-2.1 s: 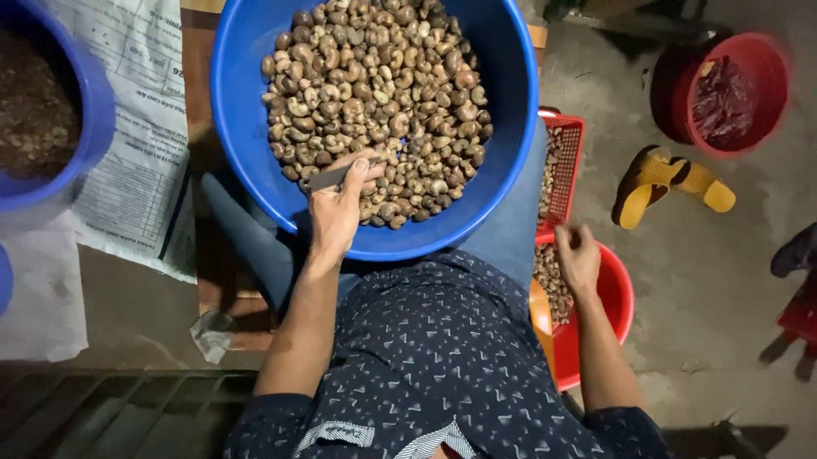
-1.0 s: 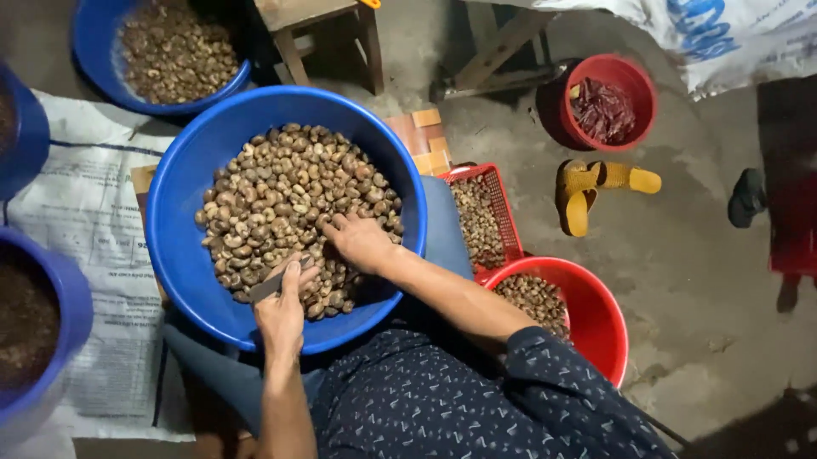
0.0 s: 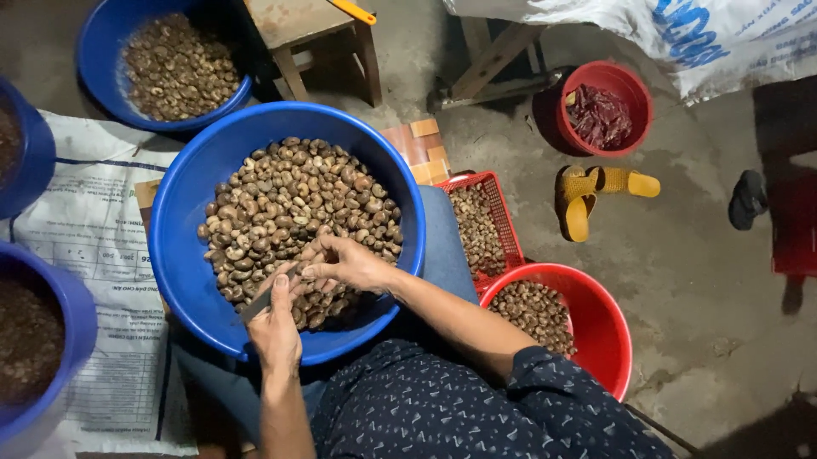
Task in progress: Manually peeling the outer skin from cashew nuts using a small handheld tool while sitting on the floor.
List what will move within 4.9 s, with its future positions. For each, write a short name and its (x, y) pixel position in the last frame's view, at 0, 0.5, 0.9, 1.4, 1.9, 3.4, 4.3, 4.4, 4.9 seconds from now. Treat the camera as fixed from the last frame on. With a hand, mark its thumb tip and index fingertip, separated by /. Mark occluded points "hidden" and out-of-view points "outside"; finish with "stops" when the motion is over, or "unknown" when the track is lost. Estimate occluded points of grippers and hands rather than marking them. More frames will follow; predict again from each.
cashew nut: (301, 266) (300, 269) (301, 270) (432, 224) (530, 286) hidden hidden hidden hidden
right hand: (308, 272)/(307, 256) (309, 274)/(304, 257) (309, 273)/(305, 257) (426, 230)/(432, 215) (527, 281)/(536, 277) (311, 267)/(310, 253) (308, 283)/(313, 262) stops

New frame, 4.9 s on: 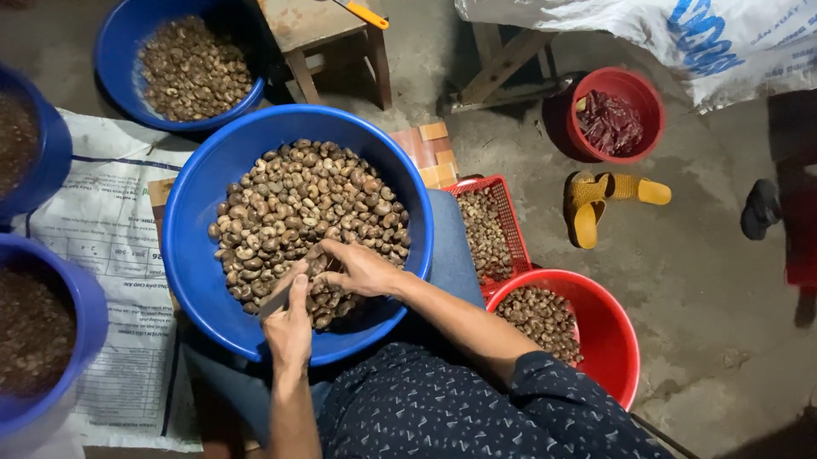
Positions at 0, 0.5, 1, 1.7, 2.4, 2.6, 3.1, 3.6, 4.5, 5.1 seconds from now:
cashew nut: (315, 265) (315, 263) (312, 260) (319, 251) (538, 297) hidden hidden hidden hidden hidden
right hand: (318, 282)/(320, 255) (317, 272)/(321, 267) (320, 262)/(313, 264) (333, 251)/(324, 242) (529, 297)/(538, 293) (518, 281)/(525, 268) (358, 232)/(349, 223) (365, 237)/(361, 231) (321, 271)/(327, 265) (319, 275)/(320, 266)

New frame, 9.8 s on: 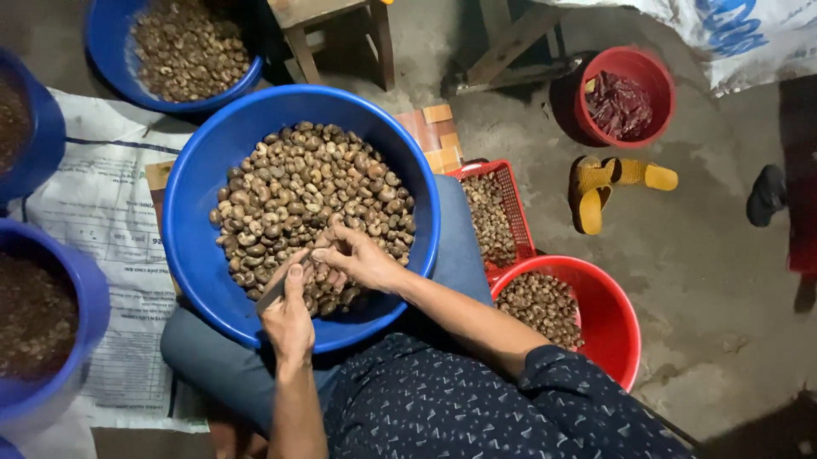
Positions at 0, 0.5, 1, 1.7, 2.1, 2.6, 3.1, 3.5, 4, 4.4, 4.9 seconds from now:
cashew nut: (314, 252) (315, 254) (318, 260) (540, 282) hidden hidden hidden hidden hidden hidden hidden
right hand: (320, 254)/(317, 245) (319, 259)/(318, 244) (320, 261)/(323, 250) (526, 283)/(535, 280) (500, 228)/(504, 217) (341, 257)/(331, 252) (348, 260)/(343, 256) (348, 262)/(336, 249) (351, 273)/(342, 261) (334, 269)/(333, 253) (319, 257)/(323, 248)

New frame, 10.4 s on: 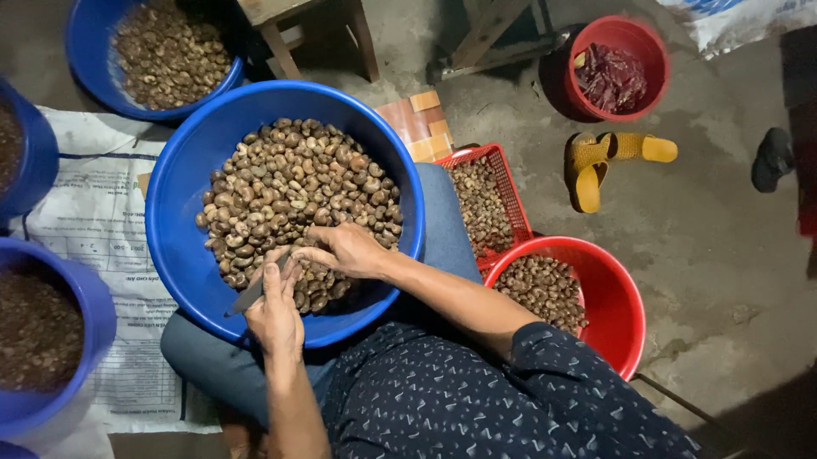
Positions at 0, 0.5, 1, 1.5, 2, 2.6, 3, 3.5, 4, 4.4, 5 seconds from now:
small peeling knife: (254, 291) (256, 288) (260, 288) (259, 289) (261, 288) (261, 286) (261, 287) (248, 294) (257, 275) (267, 275) (265, 285)
cashew nut: (295, 250) (296, 250) (296, 251) (298, 248) (301, 252) (302, 252) (314, 244) (496, 239) hidden hidden hidden
left hand: (269, 266)/(274, 252) (271, 266)/(273, 252) (278, 267)/(281, 253) (278, 266)/(285, 251) (281, 264)/(284, 251) (278, 265)/(282, 252) (280, 263)/(285, 253) (263, 273)/(268, 261) (275, 259)/(277, 245) (286, 254)/(295, 243) (286, 263)/(293, 251)
right hand: (300, 253)/(324, 253) (301, 255)/(311, 251) (298, 259)/(309, 253) (301, 251)/(298, 243) (303, 259)/(300, 244) (302, 260)/(306, 244) (320, 255)/(319, 235) (489, 242)/(498, 235) (374, 205)/(361, 193) (349, 216)/(341, 212) (327, 243)/(329, 234)

